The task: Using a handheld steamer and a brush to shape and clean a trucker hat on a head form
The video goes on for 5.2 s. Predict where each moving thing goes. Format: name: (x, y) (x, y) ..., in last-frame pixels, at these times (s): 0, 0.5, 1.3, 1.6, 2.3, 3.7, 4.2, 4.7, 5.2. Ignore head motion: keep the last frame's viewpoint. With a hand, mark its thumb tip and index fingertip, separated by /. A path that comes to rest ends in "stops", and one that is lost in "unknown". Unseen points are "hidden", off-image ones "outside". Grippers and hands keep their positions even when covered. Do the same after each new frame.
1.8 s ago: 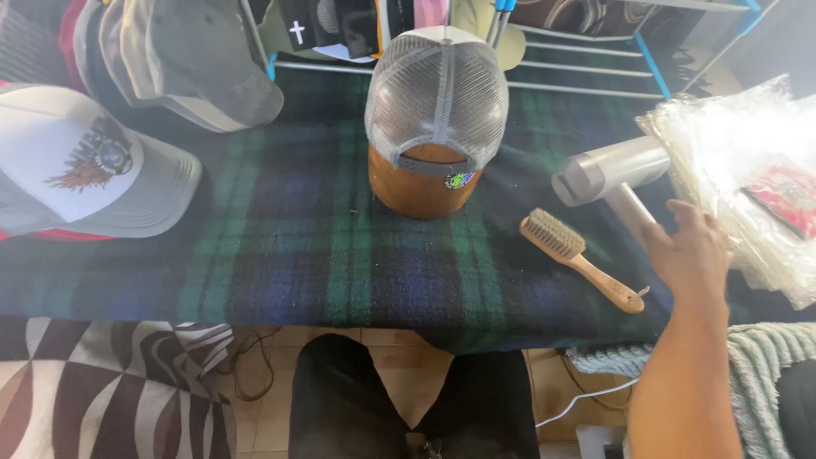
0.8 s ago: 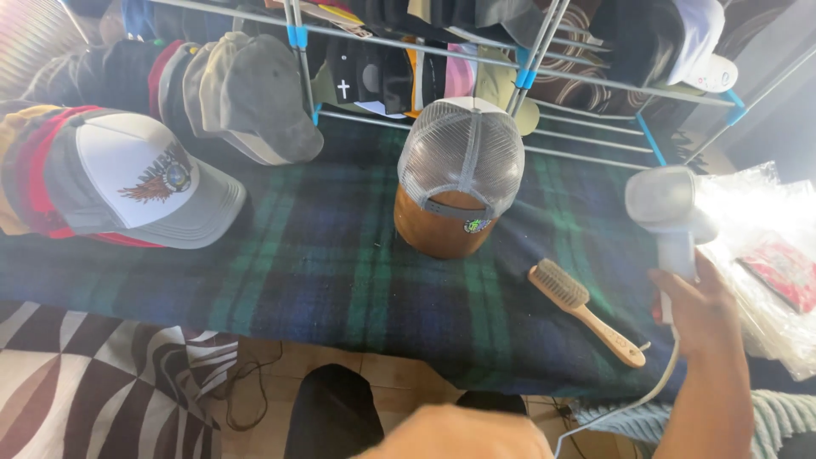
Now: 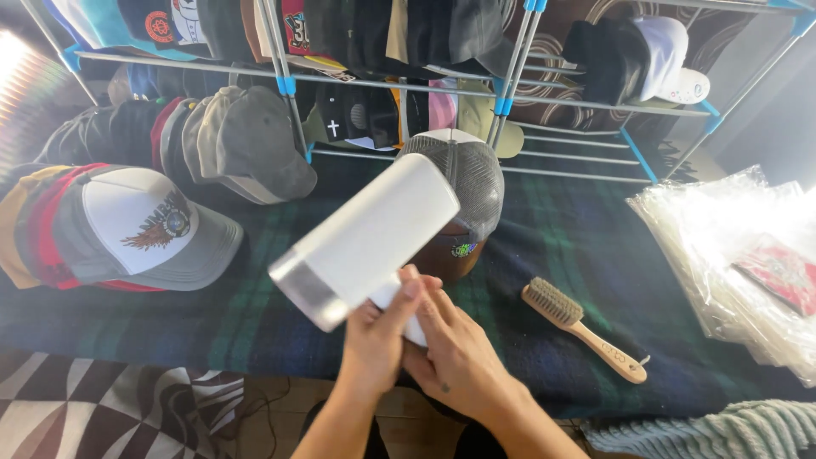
white handheld steamer: (370, 245) (305, 219) (349, 197) (349, 201) (328, 132) (378, 101) (334, 164) (334, 198) (310, 173)
left hand: (417, 284)/(433, 283) (313, 257)/(335, 263) (367, 209)/(383, 215) (371, 227)/(385, 227) (350, 173)/(337, 185) (357, 131)/(353, 121) (338, 190)/(328, 202) (336, 227)/(332, 237) (321, 207)/(305, 217)
right hand: (413, 346)/(408, 275) (504, 198)/(511, 184) (510, 191)/(487, 179) (521, 195)/(486, 181) (508, 187)/(511, 162) (489, 171)/(490, 154) (489, 173)/(490, 154) (492, 177)/(492, 155) (495, 172)/(498, 151)

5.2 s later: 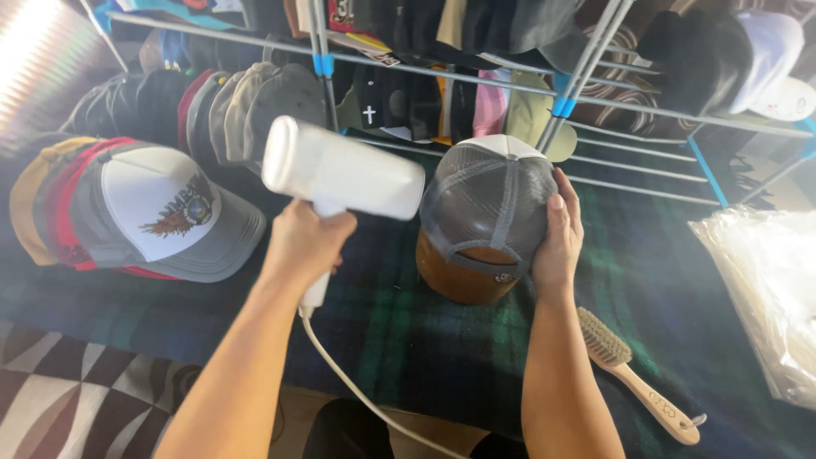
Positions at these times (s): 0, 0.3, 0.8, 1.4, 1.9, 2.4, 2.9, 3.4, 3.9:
white handheld steamer: (342, 177) (430, 108) (474, 144) (402, 257) (380, 267) (361, 237) (363, 189) (444, 111) (466, 103)
left hand: (351, 219)/(333, 226) (431, 151)/(394, 134) (451, 208)/(413, 181) (428, 274)/(389, 264) (401, 290)/(391, 306) (384, 265)/(373, 281) (368, 215)/(354, 222) (426, 163)/(414, 140) (434, 131)/(421, 126)

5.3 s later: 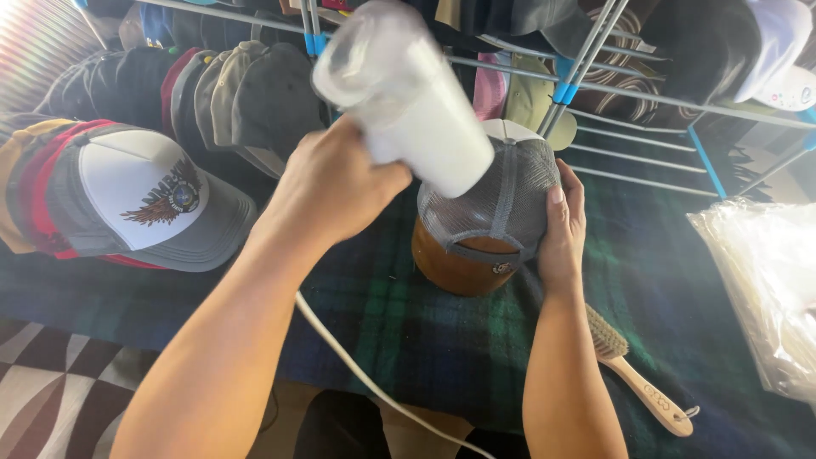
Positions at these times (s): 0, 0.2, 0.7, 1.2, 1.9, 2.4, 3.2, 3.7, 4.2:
white handheld steamer: (405, 105) (481, 92) (402, 218) (373, 242) (556, 269) (657, 190) (571, 150) (669, 253) (609, 121)
left hand: (408, 156)/(379, 134) (454, 147)/(427, 120) (404, 248)/(384, 231) (390, 262)/(366, 260) (538, 352)/(509, 296) (470, 247)/(403, 184) (488, 255)/(419, 186) (475, 253)/(420, 194) (474, 255)/(420, 197)
right hand: (551, 187)/(555, 159) (555, 187)/(556, 163) (559, 190)/(562, 158) (559, 190)/(561, 160) (505, 350)/(543, 296) (608, 237)/(605, 276) (555, 220)/(603, 185) (638, 301)/(655, 274) (607, 170)/(624, 155)

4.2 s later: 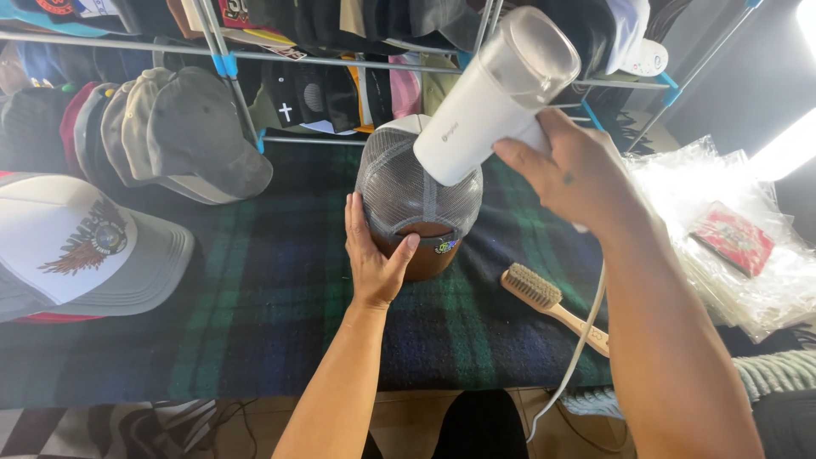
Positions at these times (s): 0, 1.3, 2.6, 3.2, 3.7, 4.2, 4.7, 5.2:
white handheld steamer: (497, 101) (576, 174) (525, 103) (554, 170) (496, 94) (522, 101) (529, 184) (502, 125)
right hand: (502, 141)/(516, 127) (573, 194)/(577, 201) (533, 111)/(538, 137) (549, 183)/(550, 198) (507, 126)/(515, 120) (528, 112)/(541, 134) (538, 189)/(527, 213) (512, 171)/(507, 132)

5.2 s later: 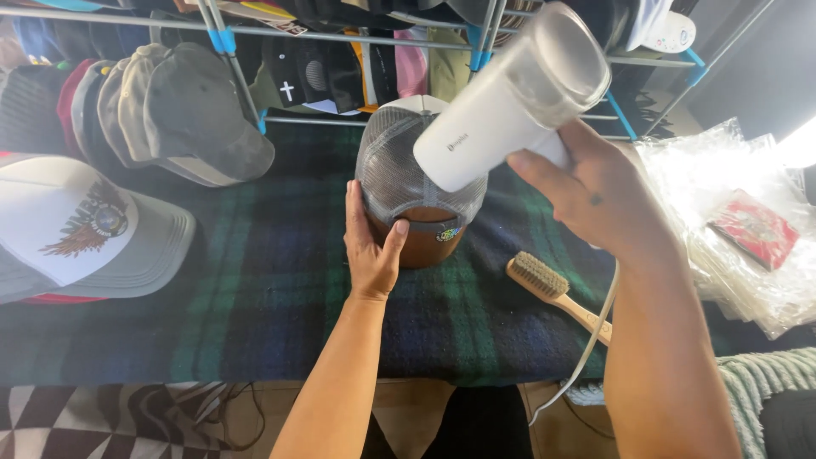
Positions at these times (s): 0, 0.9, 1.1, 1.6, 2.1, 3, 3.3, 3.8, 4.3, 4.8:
white handheld steamer: (513, 105) (537, 230) (536, 244) (565, 236) (498, 90) (537, 247) (545, 252) (546, 233) (548, 165) (555, 157)
right hand: (521, 155)/(518, 112) (515, 260)/(521, 252) (517, 269)/(520, 272) (546, 268)/(568, 235) (489, 146)/(512, 125) (520, 270)/(516, 283) (539, 272)/(528, 276) (537, 250)/(526, 263) (555, 172)/(543, 192) (544, 201)/(556, 203)

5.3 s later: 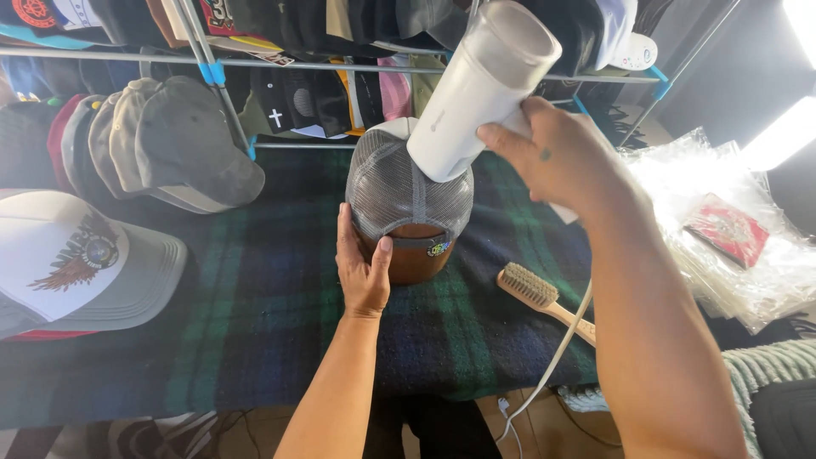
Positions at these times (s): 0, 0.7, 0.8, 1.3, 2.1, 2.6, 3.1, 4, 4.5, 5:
white handheld steamer: (485, 94) (515, 151) (514, 168) (542, 120) (528, 244) (517, 143) (481, 136) (540, 191) (505, 90) (519, 160)
right hand: (478, 132)/(515, 122) (525, 155)/(522, 180) (522, 171)/(517, 198) (548, 149)/(556, 170) (516, 267)/(514, 271) (495, 194)/(523, 208) (479, 191)/(502, 155) (518, 232)/(539, 247) (510, 107)/(522, 125) (530, 166)/(524, 192)

